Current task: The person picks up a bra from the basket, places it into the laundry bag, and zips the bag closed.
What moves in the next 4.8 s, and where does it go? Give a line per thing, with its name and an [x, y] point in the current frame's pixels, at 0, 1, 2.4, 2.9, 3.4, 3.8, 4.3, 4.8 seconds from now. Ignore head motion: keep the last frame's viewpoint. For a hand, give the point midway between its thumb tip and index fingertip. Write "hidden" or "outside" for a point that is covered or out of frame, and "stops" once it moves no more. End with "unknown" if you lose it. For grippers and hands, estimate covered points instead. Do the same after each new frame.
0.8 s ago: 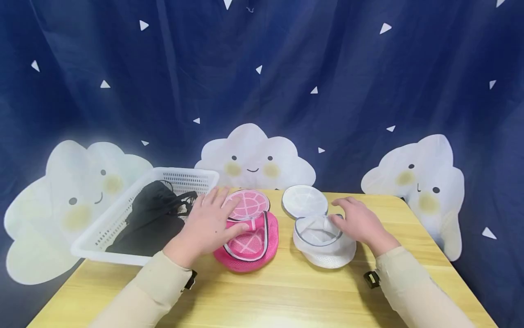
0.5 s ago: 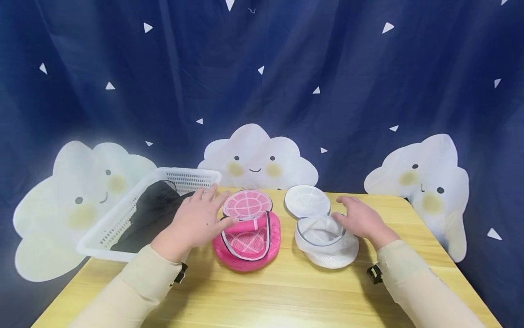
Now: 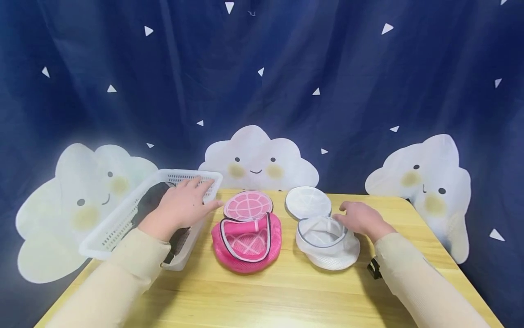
black bra: [156, 198] [173, 214] hidden [176, 199] [178, 204] [182, 204] [182, 212] [183, 203]
left hand: [215, 189] [181, 185] unknown
right hand: [336, 214] [349, 225] [346, 229] stops

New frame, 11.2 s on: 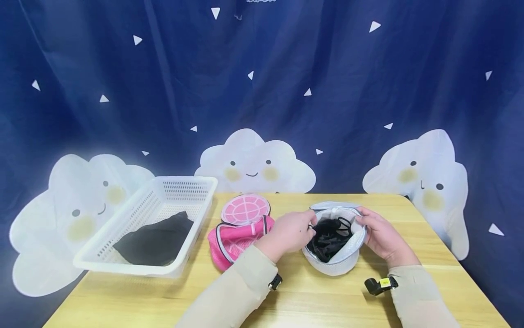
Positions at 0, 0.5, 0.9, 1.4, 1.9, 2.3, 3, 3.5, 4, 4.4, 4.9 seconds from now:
black bra: [330, 238] [337, 242] [332, 231] [336, 230] [341, 235] [344, 240] [339, 239] [334, 238] [335, 236] [335, 233] [335, 230]
left hand: [313, 230] [339, 232] [346, 246] [347, 244] [343, 238] [341, 234] [331, 227] [314, 213] [313, 213] [307, 206] [303, 209]
right hand: [352, 217] [349, 218] [350, 219] [360, 215] [356, 215] [357, 216] [357, 216] [357, 217] [356, 214] [357, 213] [362, 208]

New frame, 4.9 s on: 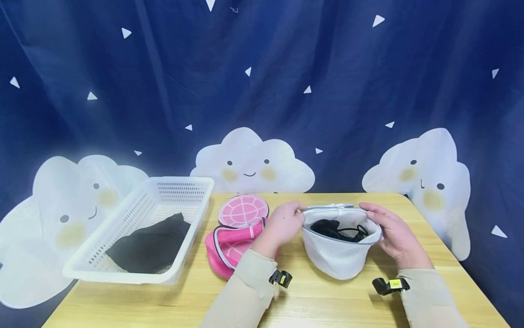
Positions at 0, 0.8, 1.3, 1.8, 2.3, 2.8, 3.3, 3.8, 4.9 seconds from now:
black bra: [337, 233] [336, 236] [333, 233] [334, 240] [334, 241] [333, 243] [335, 247] [335, 251] [336, 255]
white mesh laundry bag: [340, 242] [339, 244] [336, 243] [338, 246] [336, 247] [335, 248] [337, 249] [339, 252] [338, 253]
left hand: [304, 211] [311, 219] [314, 213] [314, 212] [315, 215] [311, 210] stops
right hand: [365, 210] [361, 211] [359, 210] [352, 212] unknown

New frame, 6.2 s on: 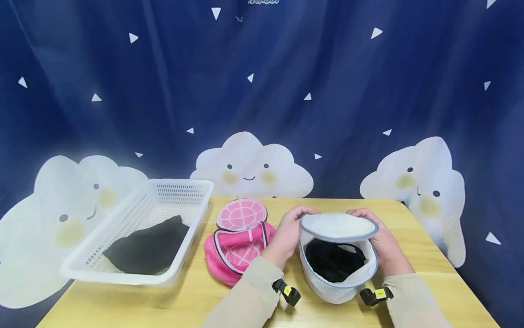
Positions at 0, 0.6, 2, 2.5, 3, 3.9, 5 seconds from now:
black bra: [334, 260] [328, 274] hidden hidden hidden hidden hidden
white mesh laundry bag: [337, 257] [339, 259] [337, 269] [336, 269] [337, 269] [337, 270] [331, 256]
left hand: [314, 216] [315, 223] [326, 230] [327, 231] [328, 228] [328, 231] [315, 217]

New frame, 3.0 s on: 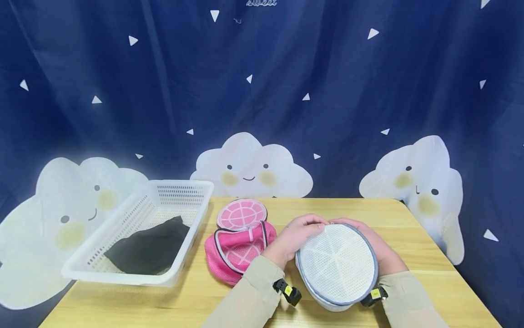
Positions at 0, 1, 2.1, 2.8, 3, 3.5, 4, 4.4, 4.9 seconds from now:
white mesh laundry bag: [337, 267] [337, 268] [331, 254] [336, 264] [335, 267] [333, 271] [333, 270] [331, 265] [330, 253]
left hand: [327, 227] [327, 230] [314, 217] [328, 227] [328, 230] [328, 231] [326, 230] [322, 225] [314, 217]
right hand: [333, 222] [334, 231] [347, 217] [343, 221] [341, 223] [333, 229] [334, 228] [339, 224] [346, 220]

